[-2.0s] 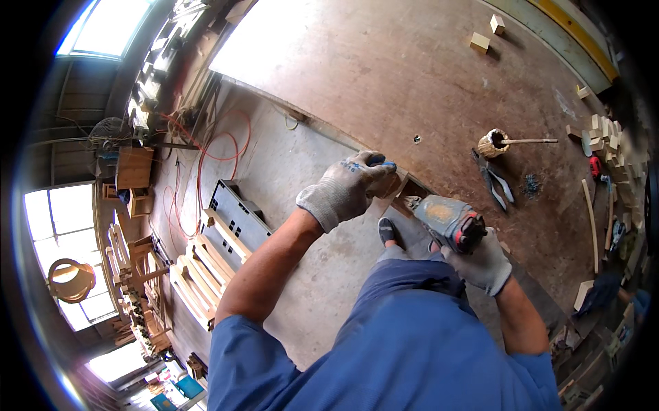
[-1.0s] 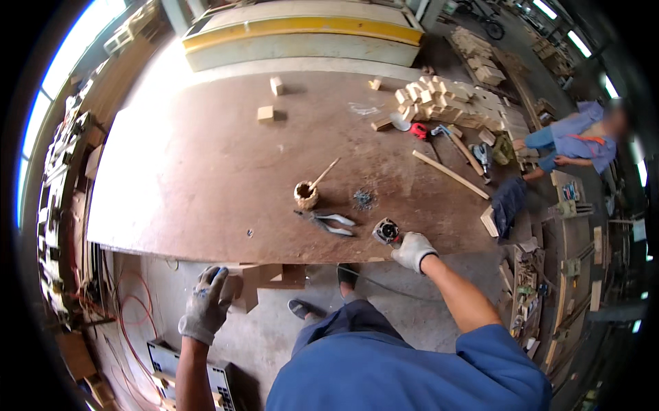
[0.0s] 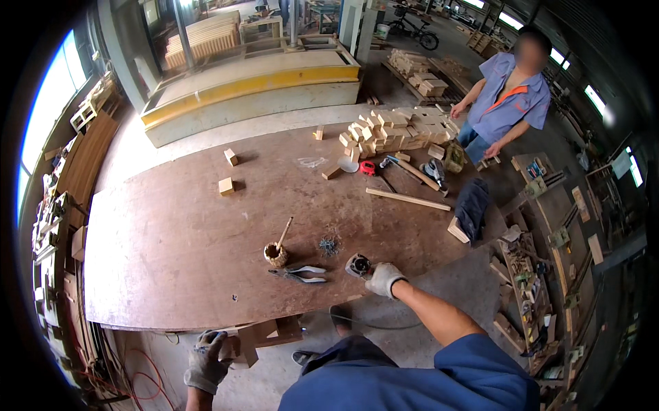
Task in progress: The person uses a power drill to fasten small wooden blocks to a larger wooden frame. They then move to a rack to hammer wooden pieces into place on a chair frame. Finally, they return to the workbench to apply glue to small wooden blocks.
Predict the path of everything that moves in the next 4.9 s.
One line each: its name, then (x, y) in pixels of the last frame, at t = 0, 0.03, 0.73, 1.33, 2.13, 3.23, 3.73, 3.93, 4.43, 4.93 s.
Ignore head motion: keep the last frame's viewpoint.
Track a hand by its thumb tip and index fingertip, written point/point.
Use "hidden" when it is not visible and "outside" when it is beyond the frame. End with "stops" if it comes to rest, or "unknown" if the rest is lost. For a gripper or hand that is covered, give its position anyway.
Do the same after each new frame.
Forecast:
gray and red pneumatic nail gun: (360, 267) (360, 266) (361, 266) (361, 266) (364, 265) (377, 258) (379, 255) (381, 252) (381, 250) (345, 279)
curved wooden leg with end blocks: (250, 342) (250, 342) (245, 340) (247, 342) (252, 339) (245, 346) (240, 348) (237, 347) (237, 347) (243, 346)
left hand: (229, 358)/(225, 336) (229, 358)/(225, 336) (247, 358)/(199, 336) (228, 367)/(224, 337) (246, 367)/(232, 336) (246, 369)/(228, 332) (248, 376)/(214, 341) (256, 380)/(212, 360) (300, 388)/(281, 380) (241, 367)/(221, 340)
right hand: (370, 282)/(370, 278) (370, 282)/(370, 278) (370, 282)/(371, 278) (370, 282)/(373, 279) (371, 281)/(375, 278) (383, 273)/(384, 270) (385, 270)/(383, 267) (387, 269)/(385, 265) (386, 267)/(384, 263) (355, 297)/(351, 292)

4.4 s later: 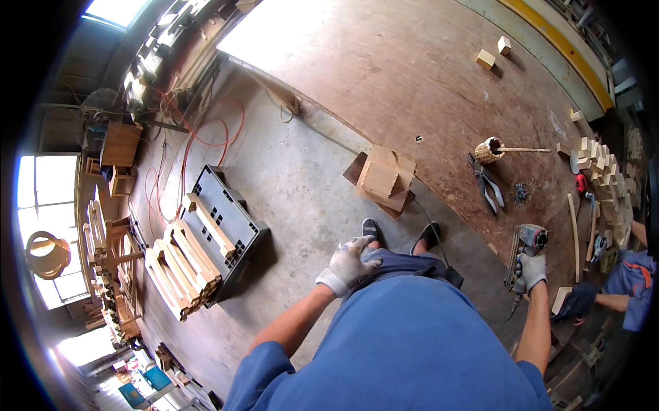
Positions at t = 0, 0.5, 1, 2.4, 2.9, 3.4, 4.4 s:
gray and red pneumatic nail gun: (530, 241) (512, 231) (456, 210) (442, 197) (445, 210) (437, 213) (534, 236)
curved wooden leg with end blocks: (385, 178) (391, 183) (396, 187) stops
left hand: (378, 261)/(370, 237) (370, 198)/(387, 159) (373, 197)/(395, 167) (375, 196)/(395, 166) (375, 195)/(395, 166) (375, 195)/(396, 166) (368, 192)/(385, 162)
right hand: (519, 256)/(521, 251) (501, 251)/(502, 243) (452, 238)/(453, 230) (445, 224)/(445, 216) (445, 236)/(444, 228) (439, 238)/(434, 225) (520, 256)/(523, 252)

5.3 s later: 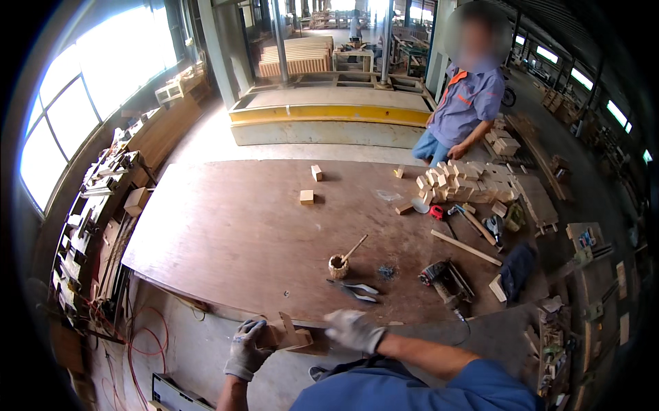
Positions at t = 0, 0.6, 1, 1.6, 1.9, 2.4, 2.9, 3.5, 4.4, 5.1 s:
curved wooden leg with end blocks: (285, 334) (269, 339) (278, 333) stops
left hand: (273, 348)/(265, 324) (280, 346)/(259, 320) (287, 353)/(255, 330) (289, 361)/(249, 354) (321, 385)/(288, 388) (340, 395)/(338, 394) outside outside outside (336, 405)/(324, 398)
right hand: (332, 332)/(328, 320) (278, 344)/(283, 341) (362, 327)/(369, 314) (384, 321)/(385, 310) (383, 322)/(384, 316) (382, 326)/(385, 308) (383, 316)/(385, 306) (381, 323)/(383, 311) (385, 320)/(387, 307) (272, 335)/(263, 313)

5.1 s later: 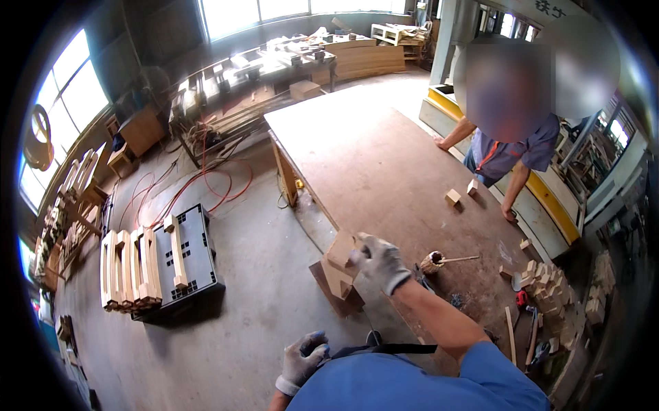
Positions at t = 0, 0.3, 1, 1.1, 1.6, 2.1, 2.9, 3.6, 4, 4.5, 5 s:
curved wooden leg with end blocks: (341, 265) (342, 267) (345, 275) (347, 277) (353, 293) (356, 308) (300, 303) (301, 287) (306, 290) (304, 306) (268, 299)
left hand: (325, 347)/(322, 335) (331, 345)/(328, 331) (339, 344)/(335, 331) (338, 343)/(335, 331) (347, 301)/(363, 310) (350, 304)/(363, 307) (275, 306)/(292, 295) (293, 280)/(310, 275) (296, 279)/(318, 274) (283, 290)/(300, 287) (235, 284)/(284, 263)
right hand: (353, 256)/(362, 237) (333, 274)/(347, 237) (354, 283)/(362, 242) (358, 288)/(365, 248) (371, 316)/(375, 275) (374, 335)/(381, 299) (427, 331)/(413, 323) (428, 312)/(410, 312) (440, 312)/(420, 309) (445, 305)/(427, 303) (407, 303)/(385, 307)

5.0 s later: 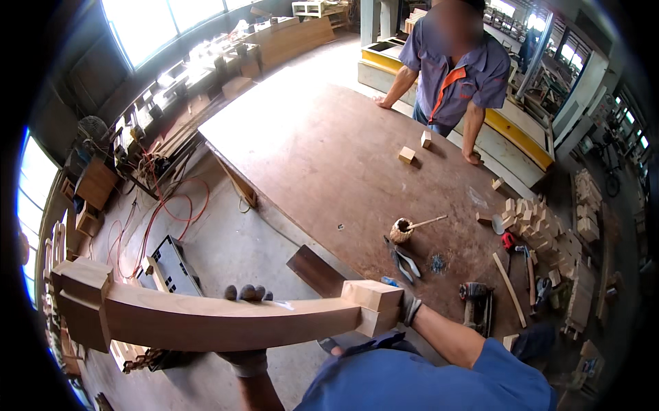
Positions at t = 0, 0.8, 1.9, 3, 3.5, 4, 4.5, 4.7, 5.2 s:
curved wooden leg with end blocks: (242, 324) (252, 310) (208, 340) (198, 358) (188, 330) (246, 312) (285, 357) (293, 372) (313, 368)
left hand: (199, 327)/(234, 291) (231, 338)/(259, 301) (195, 384)/(207, 325) (180, 388)/(187, 338) (191, 367)/(206, 320) (243, 338)/(248, 337) (278, 363)/(290, 372) (285, 379)/(298, 387) (313, 397)/(318, 397)
right hand: (383, 279)/(362, 289) (384, 280)/(366, 292) (345, 260)/(322, 279) (320, 294)/(309, 313) (317, 309)/(319, 324) (346, 301)/(346, 315) (285, 333)/(290, 333) (295, 338)/(303, 339) (313, 346)/(322, 348)

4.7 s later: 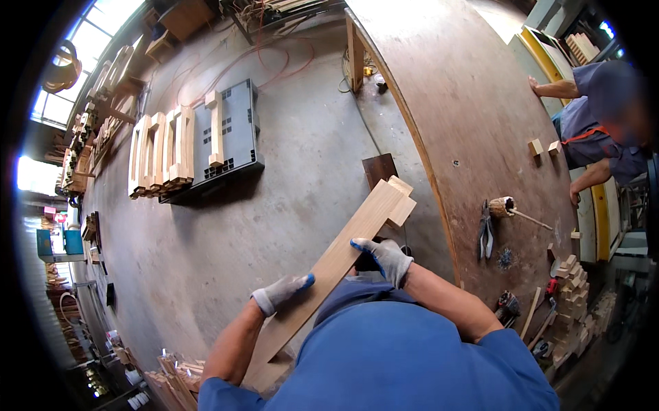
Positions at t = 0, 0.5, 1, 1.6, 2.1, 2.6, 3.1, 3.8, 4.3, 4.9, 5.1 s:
curved wooden leg with end blocks: (326, 273) (346, 279) (372, 283) (356, 264) (316, 255) (292, 274) (379, 206) (383, 195) (380, 226) (401, 200) (383, 235)
left hand: (313, 277)/(317, 289) (324, 308)/(324, 308) (343, 315)/(336, 304) (331, 313)/(328, 309) (292, 298)/(296, 291) (284, 284)/(289, 279) (304, 278)/(313, 268) (314, 279)/(323, 268) (346, 274)/(345, 273) (333, 285)/(335, 277) (334, 286)/(341, 281)
right hand: (356, 241)/(356, 246) (369, 260)/(369, 265) (397, 278)/(390, 262) (372, 275)/(369, 266) (315, 268)/(332, 275) (240, 376)/(293, 367) unknown

